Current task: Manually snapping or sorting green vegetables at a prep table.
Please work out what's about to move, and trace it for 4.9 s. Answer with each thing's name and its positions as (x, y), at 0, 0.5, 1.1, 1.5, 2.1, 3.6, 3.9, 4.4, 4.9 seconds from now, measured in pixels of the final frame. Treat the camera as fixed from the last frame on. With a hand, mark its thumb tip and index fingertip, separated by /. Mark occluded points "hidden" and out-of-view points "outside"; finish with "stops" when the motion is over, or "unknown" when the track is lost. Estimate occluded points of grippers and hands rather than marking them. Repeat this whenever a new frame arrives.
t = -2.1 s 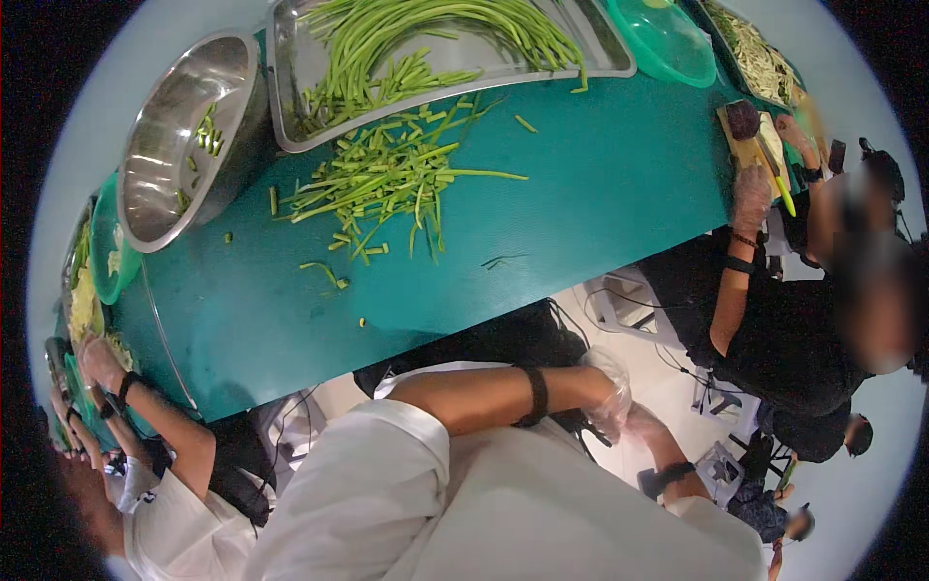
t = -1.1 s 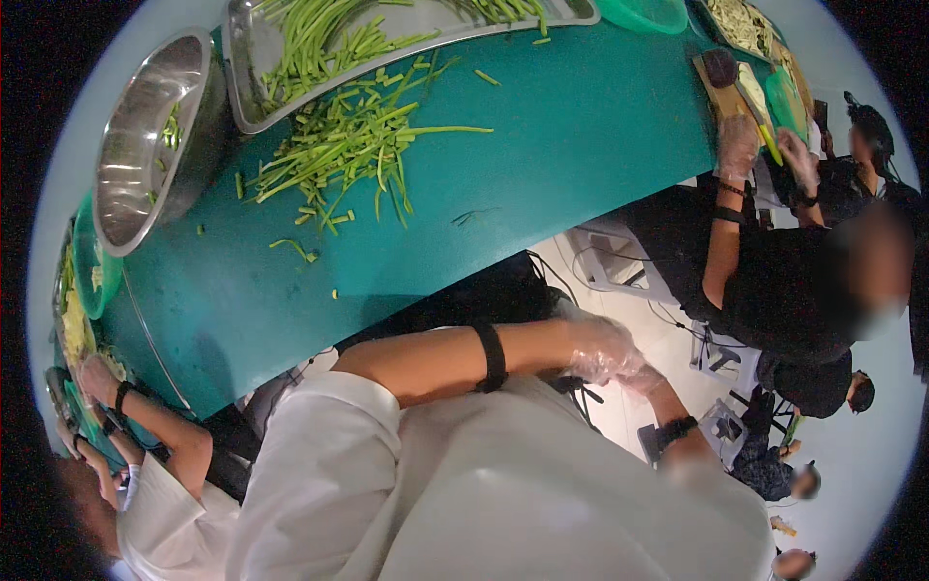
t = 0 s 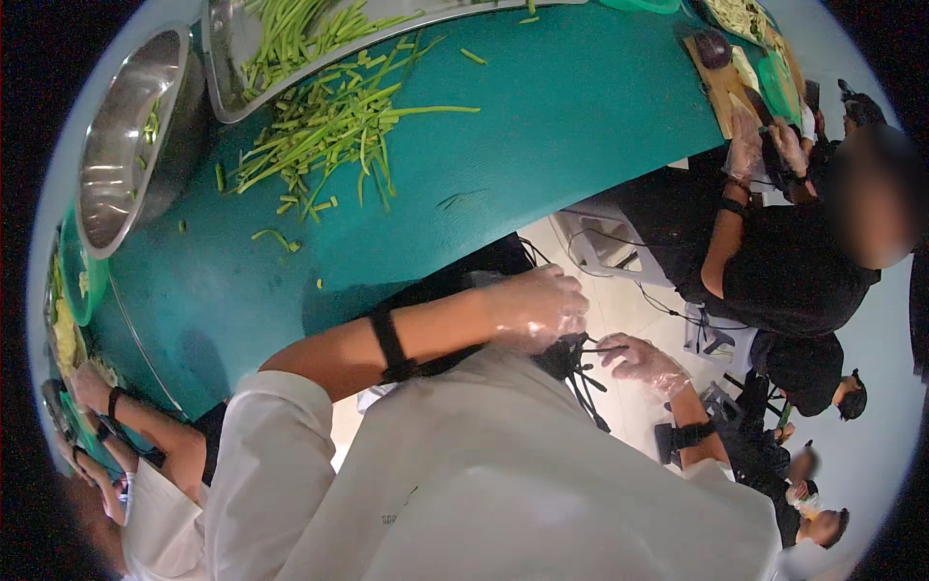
left hand: (560, 334)/(569, 325) (566, 348)/(577, 337) (577, 336)/(582, 326) (566, 326)/(561, 323) (584, 334)/(582, 325) (561, 349)/(559, 334) (558, 361)/(558, 334) (552, 347)/(545, 325) (533, 354)/(554, 327)
right hand: (609, 370)/(600, 348) (618, 333)/(615, 348) (621, 338)/(623, 348) (593, 323)/(591, 323) (578, 324)/(571, 320) (577, 357)/(569, 351) (585, 360)/(581, 359) (602, 341)/(608, 356) (583, 368)/(580, 353)

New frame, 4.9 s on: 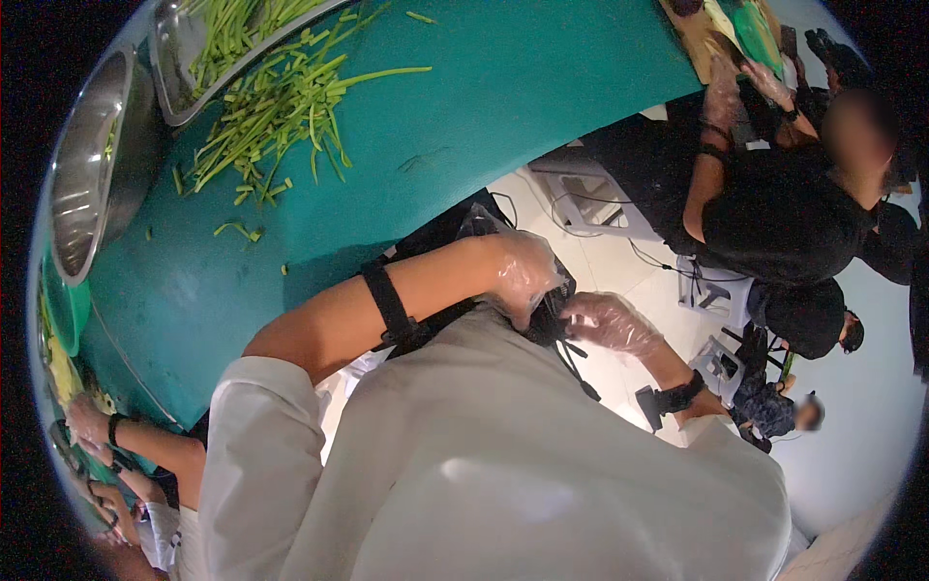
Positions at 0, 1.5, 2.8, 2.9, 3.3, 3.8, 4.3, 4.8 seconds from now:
left hand: (519, 319)/(538, 288) (541, 309)/(547, 280) (536, 292)/(548, 268) (534, 292)/(548, 254) (525, 296)/(554, 219) (495, 268)/(496, 241) (501, 262)/(504, 252) (510, 270)/(508, 262)
right hand: (573, 329)/(569, 314) (581, 289)/(577, 279) (568, 264)/(574, 272) (566, 276)/(559, 266) (582, 268)/(576, 273) (571, 276)/(570, 281) (580, 279)/(565, 278) (579, 303)/(572, 278)

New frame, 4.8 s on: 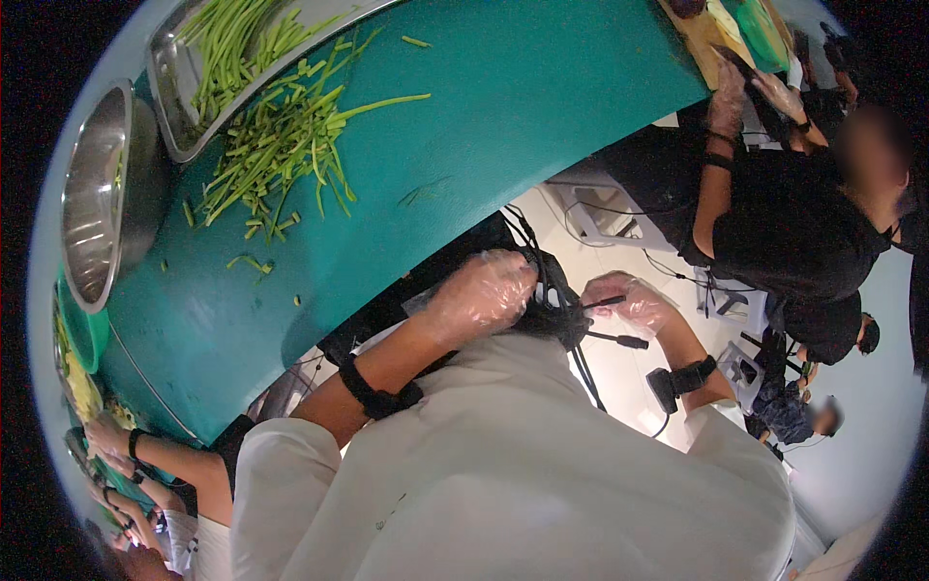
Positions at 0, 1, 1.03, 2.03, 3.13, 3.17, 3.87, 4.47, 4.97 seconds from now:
left hand: (521, 293)/(518, 285) (529, 293)/(535, 281) (529, 292)/(535, 281) (540, 327)/(546, 293) (483, 315)/(497, 280) (477, 316)/(488, 281) (427, 309)/(437, 286) (339, 304)/(342, 280) (188, 116)/(186, 116)
right hand: (592, 322)/(585, 296) (588, 300)/(586, 302) (586, 299)/(585, 300) (589, 315)/(586, 301) (619, 344)/(614, 343) (617, 345)/(613, 344) (606, 329)/(601, 328) (692, 274)/(689, 269) outside

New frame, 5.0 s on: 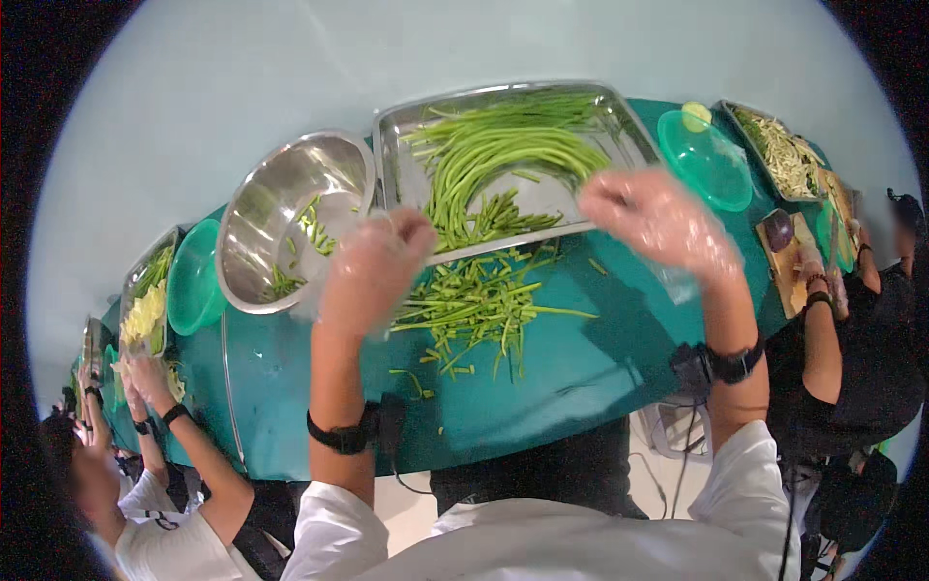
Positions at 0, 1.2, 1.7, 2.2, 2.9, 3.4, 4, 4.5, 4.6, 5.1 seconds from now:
bunch of green chives: (511, 113) (511, 113) (511, 113) (511, 113) (519, 114) (528, 110) (537, 33) (518, 107) stops
left hand: (428, 233)/(419, 228) (442, 213)/(430, 196) (450, 219)/(435, 185) (438, 127)/(430, 114) (421, 147)/(424, 125) (438, 136)/(433, 118) (462, 72)/(439, 69) (438, 152)/(437, 142) (426, 165)/(427, 155) (430, 154)/(423, 150)
right hand: (593, 211)/(604, 208) (517, 163)/(509, 142) (576, 177)/(579, 139) (565, 172)/(574, 139) (564, 169)/(576, 141) (565, 168)/(576, 143) (567, 159)/(577, 135) (570, 152)/(580, 136) (572, 152)/(582, 138) (577, 148)/(583, 137)

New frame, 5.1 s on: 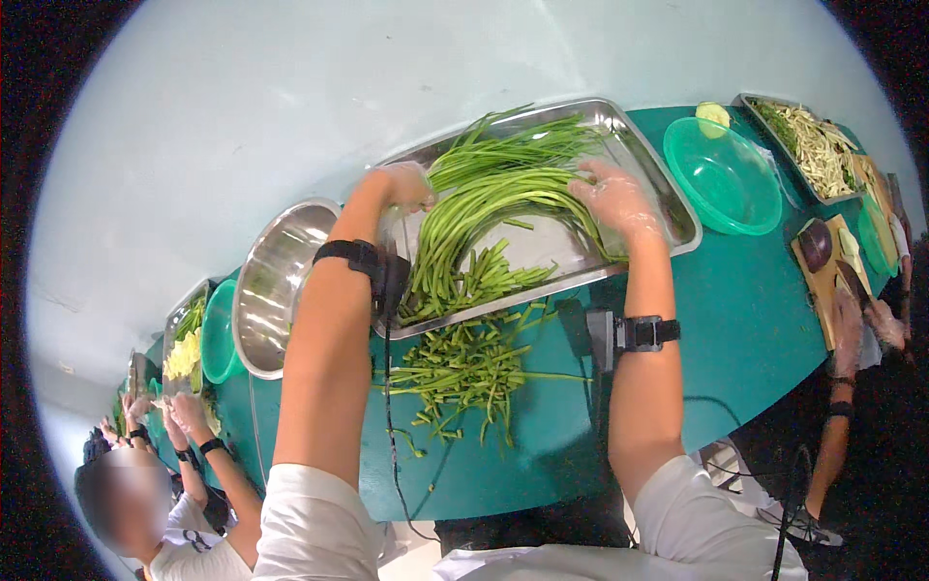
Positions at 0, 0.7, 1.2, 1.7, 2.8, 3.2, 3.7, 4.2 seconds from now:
bunch of green chives: (508, 151) (513, 23) (664, 5) outside (532, 212) stops
left hand: (429, 207)/(423, 203) (434, 53)/(423, 49) outside outside (449, 216)/(436, 199) (436, 194)/(431, 195) (449, 182)/(445, 182) (447, 154)/(438, 153)
right hand: (575, 185)/(584, 169) (567, 178)/(579, 161) (570, 148)/(575, 143) (605, 103)/(568, 89) (637, 132)/(658, 126) (650, 114)/(661, 109) (639, 113)/(648, 110) (638, 111)/(643, 113)

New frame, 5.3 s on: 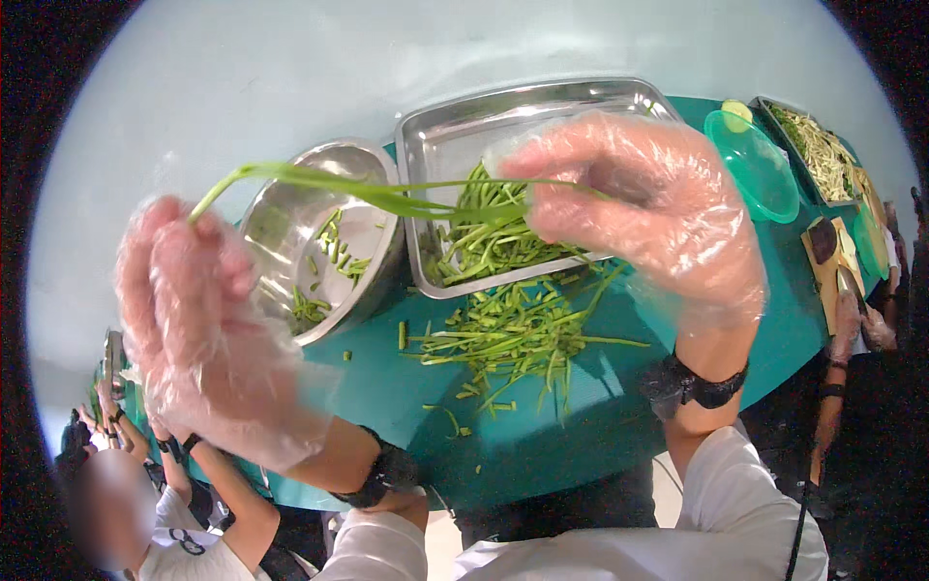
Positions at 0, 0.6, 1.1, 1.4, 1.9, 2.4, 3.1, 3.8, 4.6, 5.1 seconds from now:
single chive stalk: (399, 199) (401, 307) (482, 267) (548, 192) (583, 212) (611, 220) (524, 164) (526, 157) (520, 145) (556, 123)
left hand: (178, 249)/(169, 212) (265, 164)/(276, 123) (410, 192)/(350, 109) (470, 184)/(413, 85) (574, 272)/(549, 209) (634, 255)/(605, 199) (514, 170)/(498, 156) (514, 164)/(512, 125) (505, 168)/(506, 127) (413, 130)/(424, 105)
right hand: (549, 229)/(517, 177) (577, 255)/(536, 189) (496, 330)/(512, 277) (534, 193)/(525, 206) (617, 133)/(603, 148) (646, 98)/(624, 122) (605, 159)/(592, 155) (572, 236)/(562, 185) (581, 210)/(571, 182) (607, 185)/(588, 166)

